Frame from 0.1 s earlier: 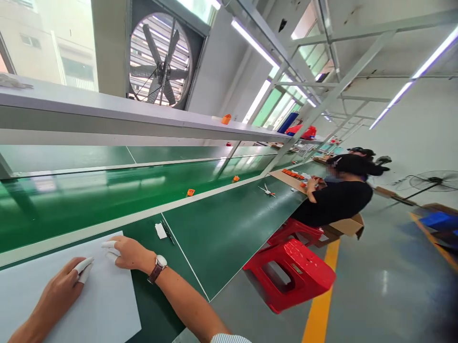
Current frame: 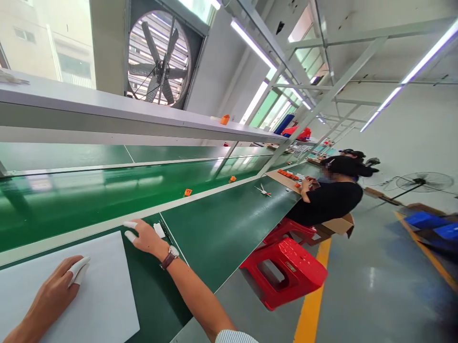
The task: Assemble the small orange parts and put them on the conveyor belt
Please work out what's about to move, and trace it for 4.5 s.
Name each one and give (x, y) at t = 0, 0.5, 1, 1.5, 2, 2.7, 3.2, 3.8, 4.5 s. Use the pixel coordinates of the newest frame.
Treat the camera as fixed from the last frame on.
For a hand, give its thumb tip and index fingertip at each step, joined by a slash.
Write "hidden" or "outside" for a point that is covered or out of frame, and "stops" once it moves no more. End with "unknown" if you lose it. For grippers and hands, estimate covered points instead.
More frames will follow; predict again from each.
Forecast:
small orange plastic part: (188, 192) (188, 192) (164, 196) (78, 263) (59, 277) (63, 276) (64, 269) (70, 268) (79, 264)
right hand: (130, 233)/(126, 224) (180, 198)/(190, 192) (162, 201)/(164, 191) (106, 259)/(86, 249) (90, 275)/(83, 274) (92, 280)/(77, 276) (95, 276)/(84, 268) (91, 272)/(91, 262) (108, 253)/(100, 250)

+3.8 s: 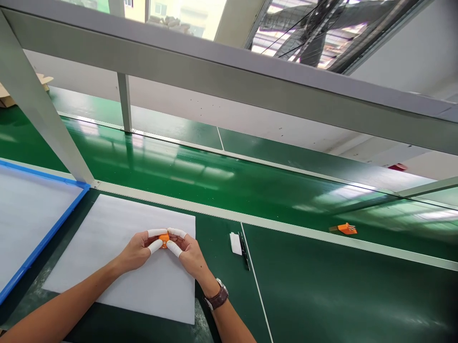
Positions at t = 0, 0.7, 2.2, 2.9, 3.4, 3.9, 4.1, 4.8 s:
small orange plastic part: (164, 240) (174, 239) (175, 230) (163, 180) (155, 169) stops
left hand: (164, 241)/(170, 231) (164, 237)/(168, 230) (156, 219)/(152, 209) (159, 176)/(152, 166) (182, 210)/(185, 205) (183, 212)/(179, 213) (185, 212)/(176, 217) (186, 228)/(181, 233)
right hand: (168, 242)/(167, 231) (183, 233)/(176, 225) (180, 233)/(174, 227) (181, 235)/(174, 231) (181, 228)/(177, 231) unknown

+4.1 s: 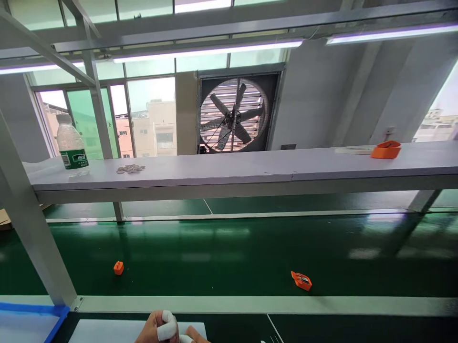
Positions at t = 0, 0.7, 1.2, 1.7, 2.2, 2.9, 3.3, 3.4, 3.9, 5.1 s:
small orange plastic part: (302, 281) (302, 281) (274, 288) outside outside outside outside outside outside (156, 265)
left hand: (178, 323)/(171, 338) outside outside outside outside outside outside outside outside (164, 275)/(158, 268)

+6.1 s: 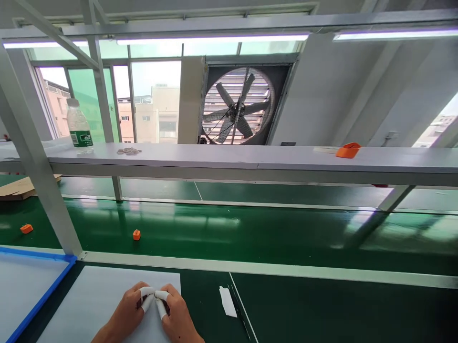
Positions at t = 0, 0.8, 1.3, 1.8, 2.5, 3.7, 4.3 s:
left hand: (144, 302)/(155, 300) (160, 307)/(165, 303) unknown

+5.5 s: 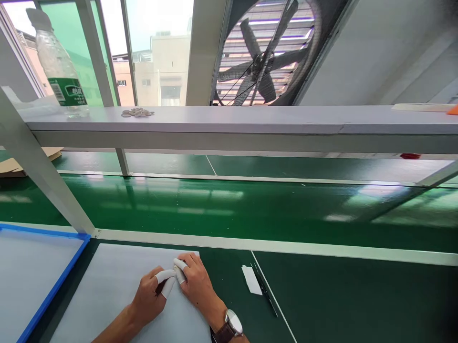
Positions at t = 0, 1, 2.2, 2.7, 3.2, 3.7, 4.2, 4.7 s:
left hand: (170, 279)/(177, 276) (170, 276)/(172, 277) (166, 277)/(174, 274) (164, 284)/(173, 282) (171, 281)/(170, 283) (169, 281)/(157, 286) (170, 282)/(161, 287) (152, 250)/(155, 264)

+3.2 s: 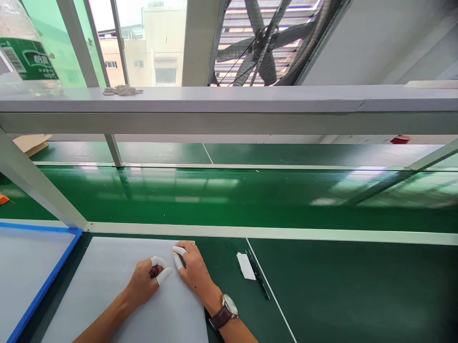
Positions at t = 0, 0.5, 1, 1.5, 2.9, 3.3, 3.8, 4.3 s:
left hand: (166, 272)/(165, 274) (164, 272)/(153, 277) (165, 273)/(156, 278) (146, 244)/(149, 257) (150, 253)/(145, 266) (153, 254)/(154, 262) (158, 257)/(158, 263) (159, 256)/(158, 263)

